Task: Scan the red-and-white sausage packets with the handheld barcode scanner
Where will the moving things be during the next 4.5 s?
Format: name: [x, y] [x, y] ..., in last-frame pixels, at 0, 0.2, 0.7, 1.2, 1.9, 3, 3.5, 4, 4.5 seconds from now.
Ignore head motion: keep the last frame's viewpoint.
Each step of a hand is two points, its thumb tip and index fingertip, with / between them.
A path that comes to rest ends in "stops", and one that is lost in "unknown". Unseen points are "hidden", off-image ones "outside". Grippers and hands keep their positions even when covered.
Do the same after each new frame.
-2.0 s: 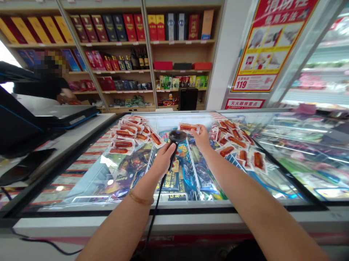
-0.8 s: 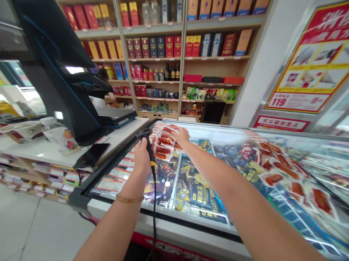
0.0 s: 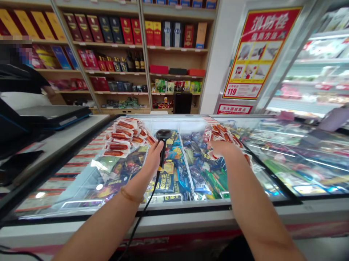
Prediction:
black handheld barcode scanner: [162, 138] [161, 139] [159, 140] [162, 141] [169, 142] hidden [88, 135] [140, 131] [160, 138]
red-and-white sausage packet: [214, 154] [208, 153] [185, 150] [185, 150] [191, 134] [150, 124] [127, 128] hidden hidden
left hand: [165, 140]/[166, 146] [163, 142]/[164, 147] [162, 143]/[162, 148] [163, 144]/[163, 149] [167, 148]/[169, 150] unknown
right hand: [206, 149]/[210, 148] [204, 156]/[205, 154] [187, 144]/[184, 136] [187, 153]/[186, 147] [191, 137]/[191, 130] [156, 128]/[154, 120] [130, 124]/[131, 119] [183, 136]/[187, 129] [188, 139]/[190, 138]

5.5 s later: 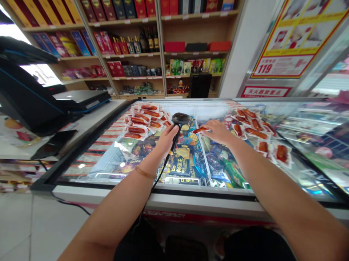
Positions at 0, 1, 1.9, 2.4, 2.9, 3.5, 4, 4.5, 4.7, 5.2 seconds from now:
black handheld barcode scanner: [180, 121] [187, 123] hidden hidden [145, 108] [176, 116] [190, 122] [194, 123] [195, 124] [190, 120]
red-and-white sausage packet: [201, 130] [207, 118] [182, 106] [140, 110] hidden hidden hidden hidden hidden hidden
red-and-white sausage packet: hidden hidden hidden hidden hidden [221, 124] [221, 122] [224, 112] [224, 112] [217, 110]
right hand: [202, 131]/[200, 128] [207, 122]/[209, 115] [184, 110]/[183, 105] [141, 111]/[143, 108] [200, 120]/[200, 116] [213, 127]/[213, 122] [216, 128]/[217, 123] [215, 120]/[218, 114] [214, 121]/[217, 114] [212, 121]/[214, 114]

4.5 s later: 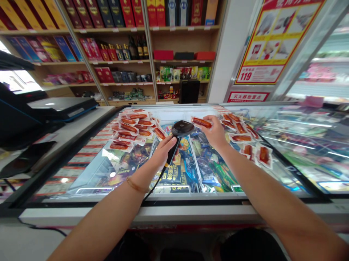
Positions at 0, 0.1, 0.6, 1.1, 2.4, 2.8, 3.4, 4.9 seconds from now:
black handheld barcode scanner: [181, 130] [182, 131] [177, 128] [90, 119] [171, 128] [177, 130] stops
red-and-white sausage packet: [202, 123] [202, 123] [197, 121] [135, 100] [165, 116] stops
red-and-white sausage packet: [242, 138] [242, 138] [242, 138] [242, 138] [242, 138] [226, 137] [204, 137] [202, 121]
left hand: [177, 138]/[180, 140] [177, 138]/[181, 140] [174, 135]/[175, 137] [94, 119]/[105, 126] [173, 133]/[172, 137] [177, 136]/[176, 140] [179, 137]/[178, 141] [175, 138]/[177, 141]
right hand: [202, 126]/[204, 120] [201, 127]/[203, 120] [200, 127]/[201, 120] [148, 107]/[148, 101] [220, 136]/[219, 133] unknown

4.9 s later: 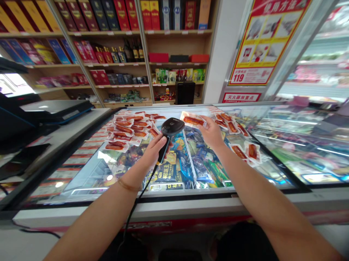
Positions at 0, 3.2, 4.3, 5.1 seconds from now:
black handheld barcode scanner: [172, 129] [167, 123] [188, 132] [162, 122]
red-and-white sausage packet: [239, 152] [204, 137] [200, 122] [187, 117]
left hand: [168, 137]/[170, 140] [170, 126]/[171, 131] [188, 139]/[186, 143] [164, 122]/[166, 129]
right hand: [199, 125]/[199, 116] [198, 143]/[206, 132] [201, 126]/[202, 121] [189, 122]/[188, 114]

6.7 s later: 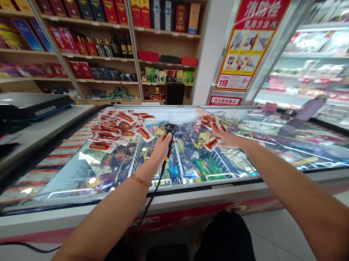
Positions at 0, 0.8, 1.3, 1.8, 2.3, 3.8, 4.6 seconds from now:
black handheld barcode scanner: [171, 130] [173, 131] [178, 131] [179, 131] [179, 131] [107, 116] [157, 129]
red-and-white sausage packet: [212, 144] [183, 138] [189, 127] [192, 125] [192, 125] hidden hidden
left hand: [173, 132]/[172, 138] [175, 133]/[173, 139] [178, 135]/[176, 140] [178, 138]/[177, 141] [178, 138]/[177, 140] [107, 116]/[115, 124] [159, 129]/[160, 136]
right hand: [219, 144]/[209, 138] [188, 142]/[187, 134] [189, 132]/[189, 128] [193, 130]/[194, 124] [193, 130]/[193, 123] [150, 124]/[150, 118] [195, 131]/[195, 130]

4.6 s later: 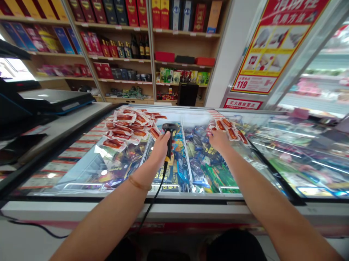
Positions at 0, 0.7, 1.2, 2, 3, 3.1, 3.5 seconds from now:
black handheld barcode scanner: [170, 130] [177, 134] [179, 135] [189, 135] [132, 113] [124, 112] [75, 118]
red-and-white sausage packet: [210, 133] [206, 136] [206, 133] [207, 127] [168, 114] [163, 113] [132, 115]
left hand: [171, 130]/[172, 138] [179, 135]/[177, 142] [181, 136]/[179, 144] [187, 143]/[186, 146] [135, 115]/[140, 124] [126, 114]/[133, 123] [78, 117]/[88, 126]

